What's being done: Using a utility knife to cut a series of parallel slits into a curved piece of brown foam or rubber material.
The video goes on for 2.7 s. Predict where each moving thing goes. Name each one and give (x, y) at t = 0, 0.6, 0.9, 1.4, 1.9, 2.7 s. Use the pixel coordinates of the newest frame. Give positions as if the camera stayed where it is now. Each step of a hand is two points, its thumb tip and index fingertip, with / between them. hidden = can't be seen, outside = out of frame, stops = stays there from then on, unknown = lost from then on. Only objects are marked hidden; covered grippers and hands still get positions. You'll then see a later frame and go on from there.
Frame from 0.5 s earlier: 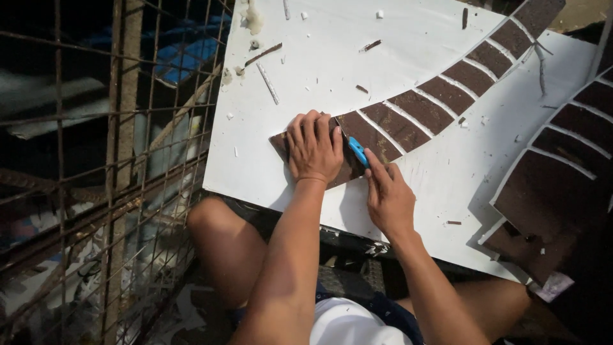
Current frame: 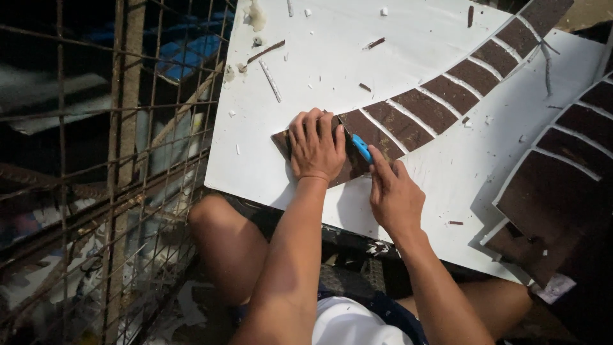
blue utility knife: (361, 148) (369, 154) (373, 158) (382, 168) (391, 179) (400, 190)
right hand: (374, 168)/(370, 146) (382, 174)/(377, 154) (383, 177)/(381, 157) (392, 187)/(390, 169) (401, 199)/(400, 180) (410, 209)/(409, 190)

